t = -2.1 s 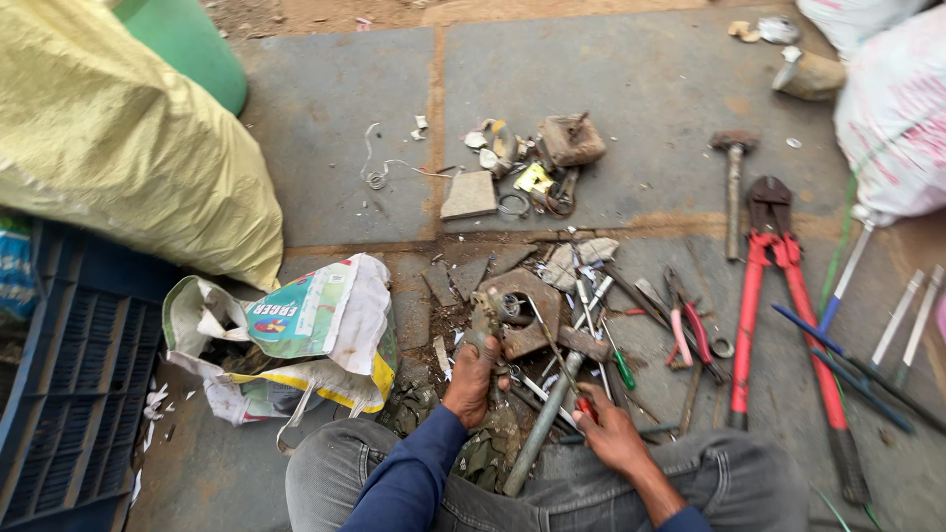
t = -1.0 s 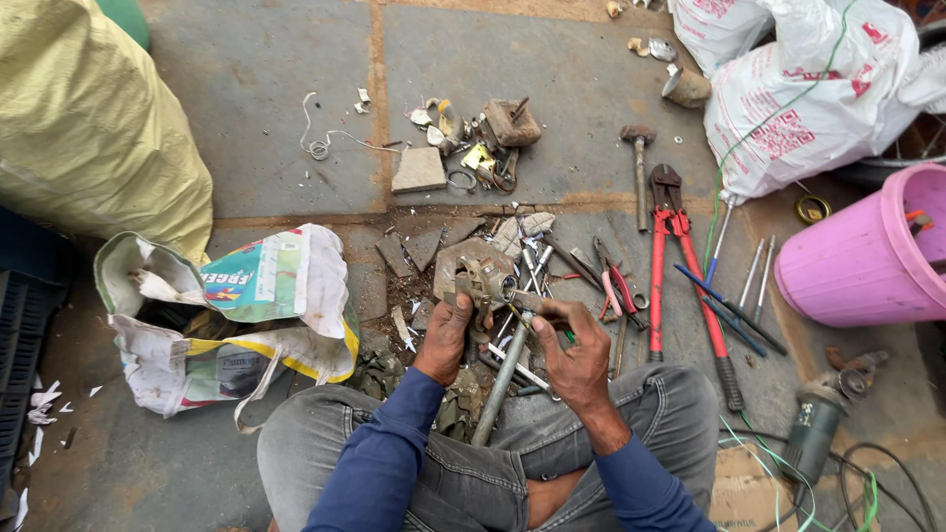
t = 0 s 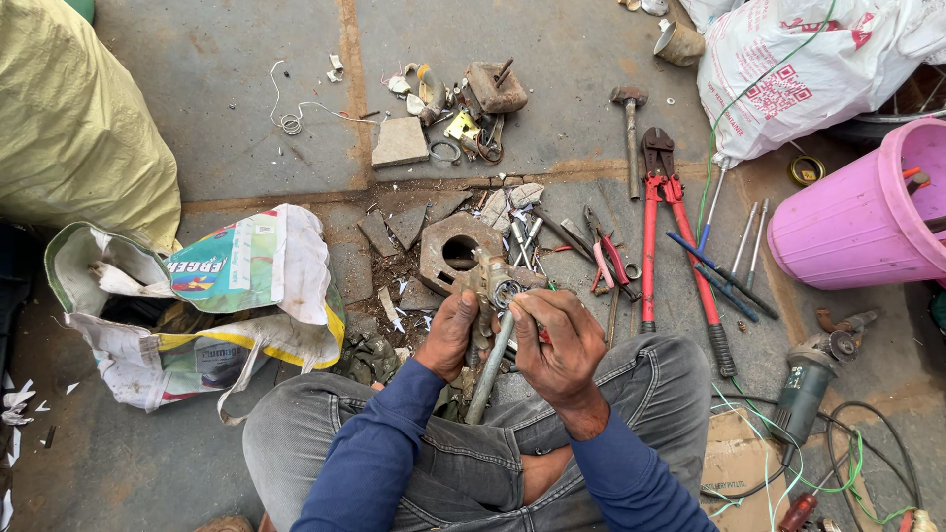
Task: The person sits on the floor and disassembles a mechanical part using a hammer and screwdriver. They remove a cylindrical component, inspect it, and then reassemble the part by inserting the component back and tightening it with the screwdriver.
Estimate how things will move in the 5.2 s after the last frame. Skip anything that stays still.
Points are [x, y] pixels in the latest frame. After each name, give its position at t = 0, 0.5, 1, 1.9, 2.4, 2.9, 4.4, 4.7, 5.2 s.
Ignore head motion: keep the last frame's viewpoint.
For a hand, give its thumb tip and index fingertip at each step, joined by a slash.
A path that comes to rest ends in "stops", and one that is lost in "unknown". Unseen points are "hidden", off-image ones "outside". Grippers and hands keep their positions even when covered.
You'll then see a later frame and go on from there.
metal lock mechanism with cylinder: [491, 293] [504, 305] [506, 299] [486, 321] [492, 342] [525, 316] [585, 308] [581, 311] [563, 314]
left hand: [467, 292]/[490, 323] [477, 303]/[503, 331] [479, 303]/[501, 334] [461, 315]/[494, 339] [461, 343]/[487, 349] [486, 326]/[500, 331] [578, 315]/[555, 308] [566, 308]/[556, 302] [545, 308]/[542, 310]
right hand: [511, 304]/[521, 299] [542, 336]/[552, 326] [533, 317]/[544, 300] [554, 322]/[548, 306] [514, 381]/[512, 347] [553, 346]/[560, 329] [607, 326]/[580, 312] [602, 330]/[577, 313] [581, 337]/[554, 319]

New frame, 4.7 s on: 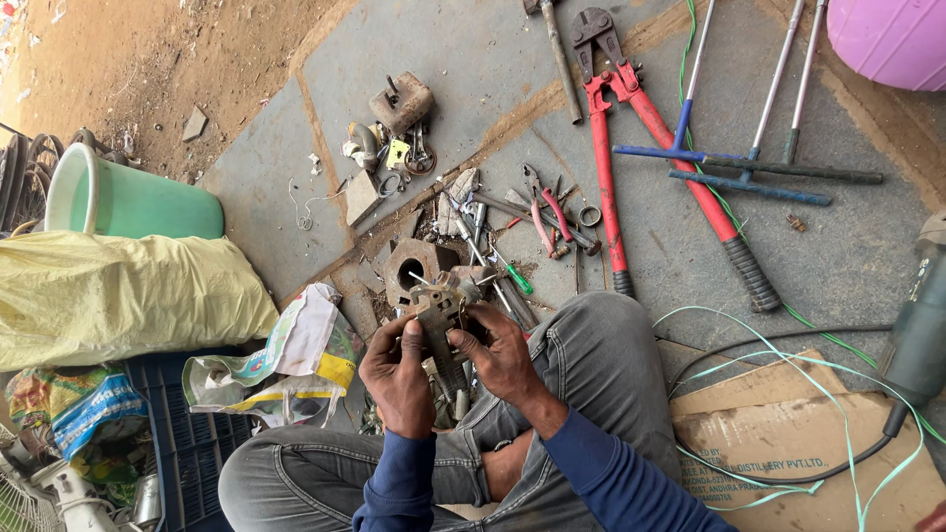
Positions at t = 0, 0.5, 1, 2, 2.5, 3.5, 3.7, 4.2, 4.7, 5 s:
metal lock mechanism with cylinder: [440, 316] [432, 323] [438, 325] [444, 328] [450, 324] [422, 347] [416, 358] [405, 388] [408, 376] [411, 360]
left hand: [411, 324]/[416, 316] [394, 330]/[404, 329] [412, 331]/[417, 334] [406, 328]/[415, 333] [420, 322]/[430, 321] [393, 339]/[407, 340] [392, 347]/[405, 349] [393, 364]/[416, 361] [404, 375]/[406, 360] [409, 379]/[395, 354]
right hand: [449, 335]/[445, 317] [443, 344]/[441, 325] [467, 324]/[463, 295] [484, 306]/[483, 309] [485, 304]/[485, 305] [448, 323]/[452, 322] [430, 339]/[437, 336] [408, 370]/[404, 360] [424, 356]/[428, 352] [448, 337]/[445, 334]

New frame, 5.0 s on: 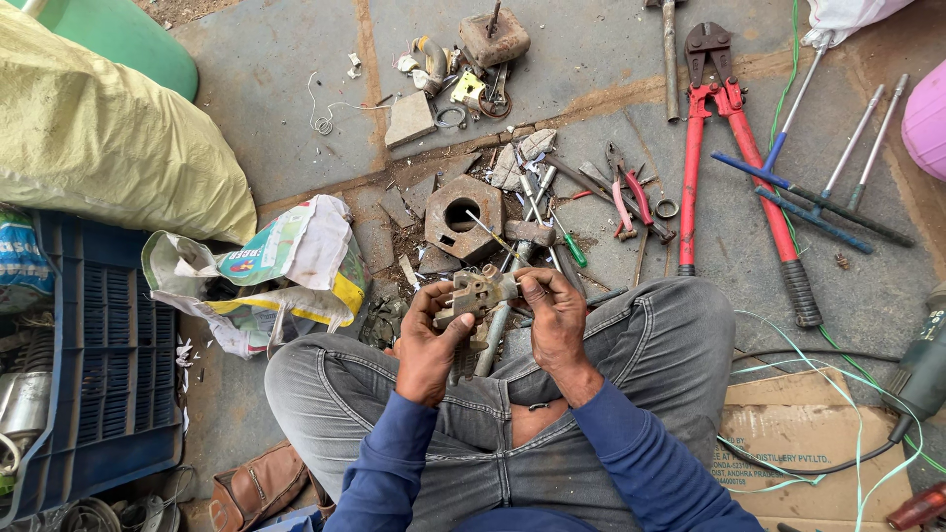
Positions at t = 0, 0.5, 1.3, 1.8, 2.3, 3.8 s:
metal lock mechanism with cylinder: [476, 297] [497, 295] [425, 257] [429, 240] [447, 252] [444, 261]
left hand: [472, 316]/[455, 286] [478, 319]/[483, 311] [419, 284]/[402, 274] [423, 270]/[409, 267] [431, 279]/[421, 277] [438, 276]/[423, 268]
right hand: [527, 281]/[520, 279] [544, 273]/[537, 277] [553, 258]/[551, 256] [550, 262]/[549, 260] [545, 261]/[544, 262] [541, 265]/[538, 267]

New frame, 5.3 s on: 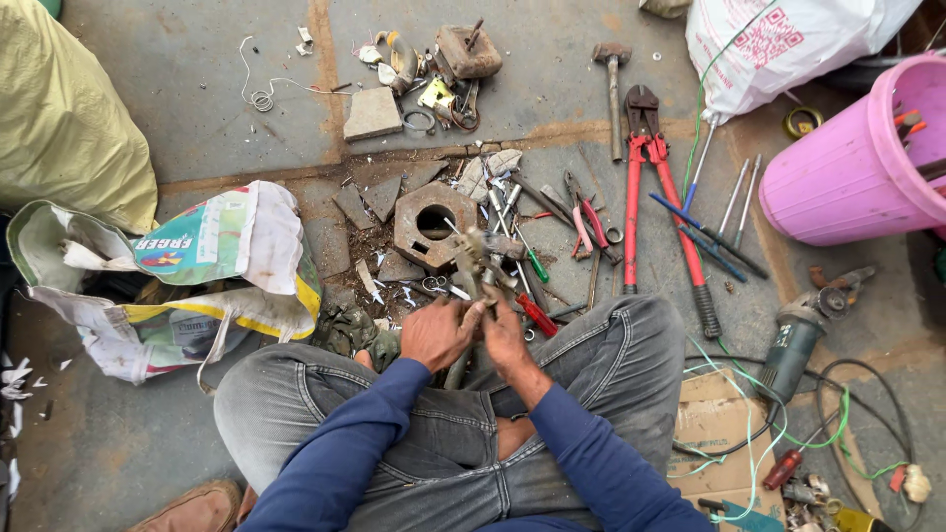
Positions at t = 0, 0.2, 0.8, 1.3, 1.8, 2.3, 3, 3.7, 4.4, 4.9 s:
metal lock mechanism with cylinder: [476, 269] [487, 245] [492, 185] [510, 167] [513, 162] [515, 163] [493, 196] [488, 209] [485, 231] [458, 278]
left hand: [478, 304]/[455, 321] [467, 314]/[447, 322] [474, 312]/[454, 316] [476, 315]/[456, 322] [472, 317]/[451, 324] [472, 318]/[449, 328] [470, 315]/[451, 323] [471, 314]/[453, 321] [450, 265]/[451, 260] [449, 269]/[459, 255]
right hand: [467, 298]/[467, 277] [497, 269]/[497, 258] [504, 213]/[510, 204] [521, 177]/[520, 174] [516, 181]/[519, 168] [520, 183]/[516, 172] [520, 207]/[517, 182] [517, 210]/[512, 193] [496, 255]/[488, 256] [468, 316]/[462, 320]

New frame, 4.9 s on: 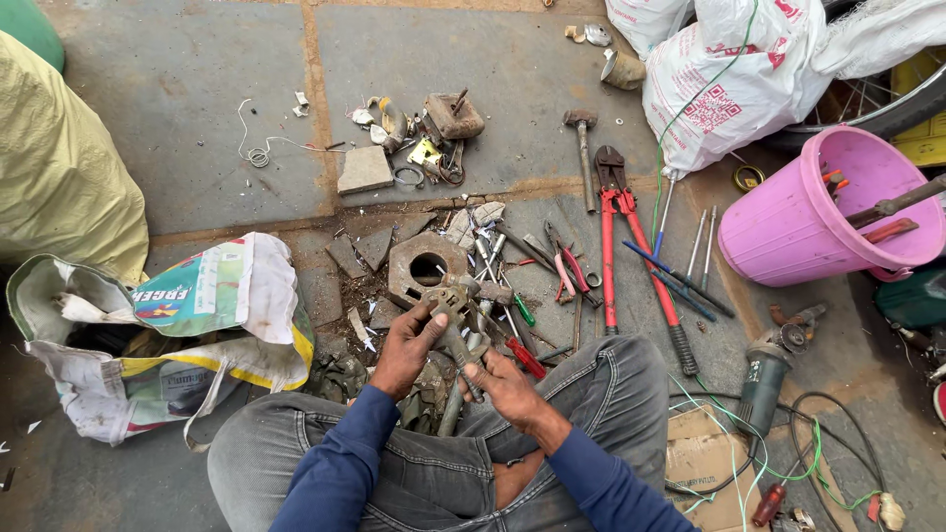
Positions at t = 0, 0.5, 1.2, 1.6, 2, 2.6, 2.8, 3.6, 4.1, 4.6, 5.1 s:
metal lock mechanism with cylinder: [452, 324] [454, 327] [452, 336] [456, 340] [455, 340] [417, 377] [413, 373] [397, 382] [423, 360] [457, 350] [457, 348]
left hand: [444, 315]/[452, 302] [442, 317]/[459, 310] [437, 326]/[454, 324] [451, 331]/[464, 321] [448, 328]/[462, 327] [381, 320]/[418, 355] [384, 316]/[420, 353] [366, 317]/[414, 358] [380, 316]/[417, 346] [446, 334]/[457, 333] [446, 330]/[455, 340]
right hand: [463, 361]/[457, 365] [459, 371]/[455, 371] [458, 358]/[474, 338] [471, 348]/[478, 345] [470, 348]/[472, 341] [413, 407]/[433, 388] [413, 399]/[433, 379] [406, 416]/[428, 394] [423, 390]/[441, 380] [469, 354]/[470, 361] [474, 348]/[475, 357]

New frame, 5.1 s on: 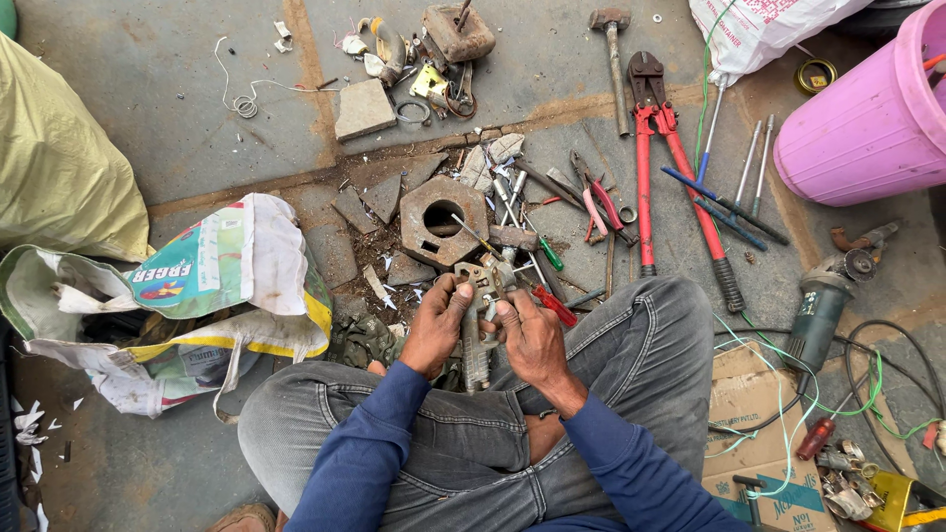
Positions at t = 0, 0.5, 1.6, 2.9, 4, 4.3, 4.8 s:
left hand: [467, 284]/[478, 293] [467, 283]/[478, 291] [476, 291]/[483, 285] [478, 315]/[484, 287] [476, 301]/[480, 283] [478, 297]/[479, 281] [468, 289]/[467, 278]
right hand: [499, 302]/[500, 310] [494, 302]/[499, 302] [489, 316]/[502, 300] [501, 310]/[499, 305] [529, 293]/[532, 286] [528, 294]/[533, 300] [538, 272]/[535, 286]

